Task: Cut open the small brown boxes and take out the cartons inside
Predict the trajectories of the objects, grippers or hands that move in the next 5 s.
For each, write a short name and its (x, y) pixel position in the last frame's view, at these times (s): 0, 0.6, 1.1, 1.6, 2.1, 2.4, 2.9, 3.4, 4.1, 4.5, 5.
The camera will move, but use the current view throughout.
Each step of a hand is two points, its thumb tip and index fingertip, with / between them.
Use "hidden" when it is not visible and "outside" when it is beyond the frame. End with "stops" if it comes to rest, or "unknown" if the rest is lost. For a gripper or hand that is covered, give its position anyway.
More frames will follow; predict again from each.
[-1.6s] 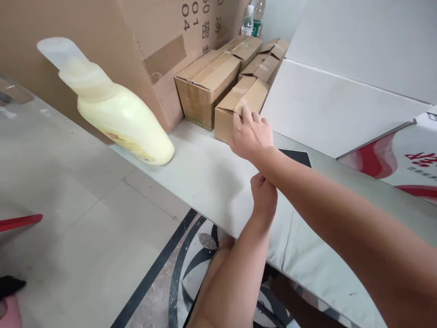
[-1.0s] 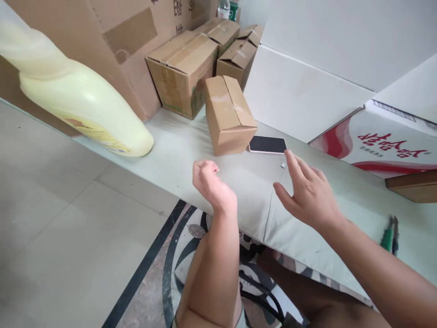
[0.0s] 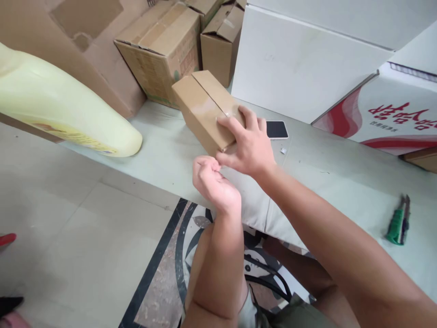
small plain brown box: (207, 109) (386, 218) (431, 224) (427, 223) outside outside outside outside (420, 224) (424, 225) outside
green utility knife: (399, 220) (399, 220) (399, 220) (409, 211) outside outside outside outside outside outside outside
left hand: (205, 161)/(211, 176) (298, 183)/(304, 170) (345, 195)/(341, 187) (349, 198)/(333, 190) (352, 200)/(330, 189) (351, 199)/(328, 190) (355, 201)/(328, 190) (360, 202)/(330, 191) (340, 201)/(320, 188) (340, 203)/(320, 189) (343, 203)/(327, 192)
right hand: (218, 153)/(222, 122) (360, 243)/(381, 224) (417, 222)/(412, 216) (406, 215)/(426, 206) outside outside outside outside outside outside outside

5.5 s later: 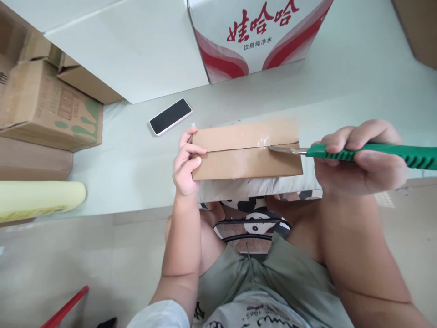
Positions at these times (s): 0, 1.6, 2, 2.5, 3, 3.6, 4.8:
small plain brown box: (247, 149) (247, 154) (247, 150) (250, 154) (255, 182) (233, 192) (224, 199)
green utility knife: (362, 153) (305, 130) (305, 130) hidden hidden hidden hidden
yellow printed carton: hidden (245, 158) (245, 158) (245, 158) (245, 158) (245, 158) (238, 151)
left hand: (199, 163)/(199, 158) (194, 184)/(202, 165) (174, 179)/(191, 164) (186, 185)/(190, 169) (188, 193)/(203, 189) (195, 186)/(200, 187) (177, 192)/(203, 182)

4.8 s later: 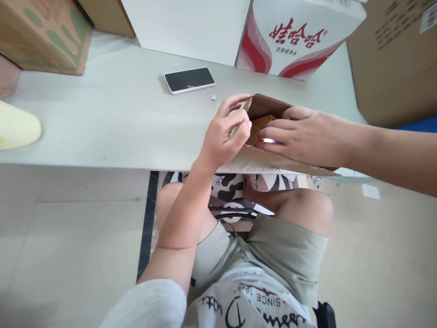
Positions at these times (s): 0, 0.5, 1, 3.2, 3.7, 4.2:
small plain brown box: (283, 138) (286, 135) (283, 133) (279, 146) (265, 132) (259, 124)
yellow printed carton: (263, 125) (297, 136) hidden hidden hidden hidden
left hand: (249, 123)/(247, 133) (251, 118)/(248, 130) (252, 118)/(249, 129) (232, 101)/(235, 126) (222, 100)/(225, 120) (257, 96)/(245, 108)
right hand: (276, 145)/(270, 152) (326, 159)/(317, 158) unknown

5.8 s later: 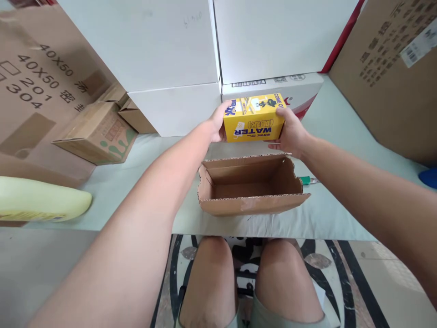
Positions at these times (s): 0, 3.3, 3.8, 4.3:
small plain brown box: (251, 185) (252, 164) (232, 191) hidden
yellow printed carton: (254, 118) (273, 114) stops
right hand: (274, 107)/(262, 118) (305, 163)/(311, 143) (287, 233)/(325, 197) unknown

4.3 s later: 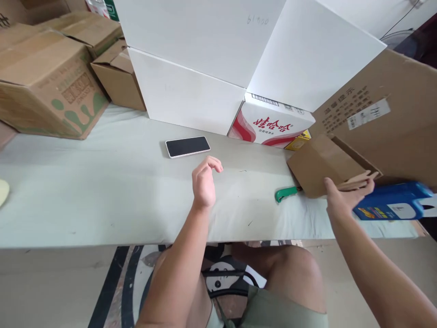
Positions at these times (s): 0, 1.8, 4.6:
brown box with green print: (49, 87) (49, 87) (81, 127)
left hand: (207, 165)/(218, 175) (213, 160)/(221, 181) (90, 154)/(14, 128)

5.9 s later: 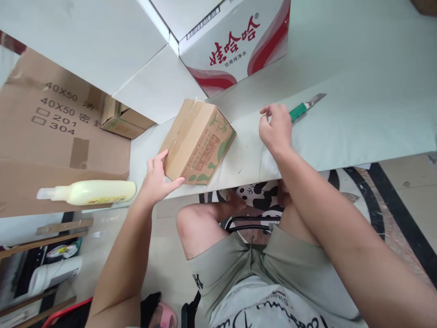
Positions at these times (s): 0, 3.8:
brown box with green print: (198, 142) (203, 134)
left hand: (183, 179)/(165, 151) (180, 153)/(186, 138)

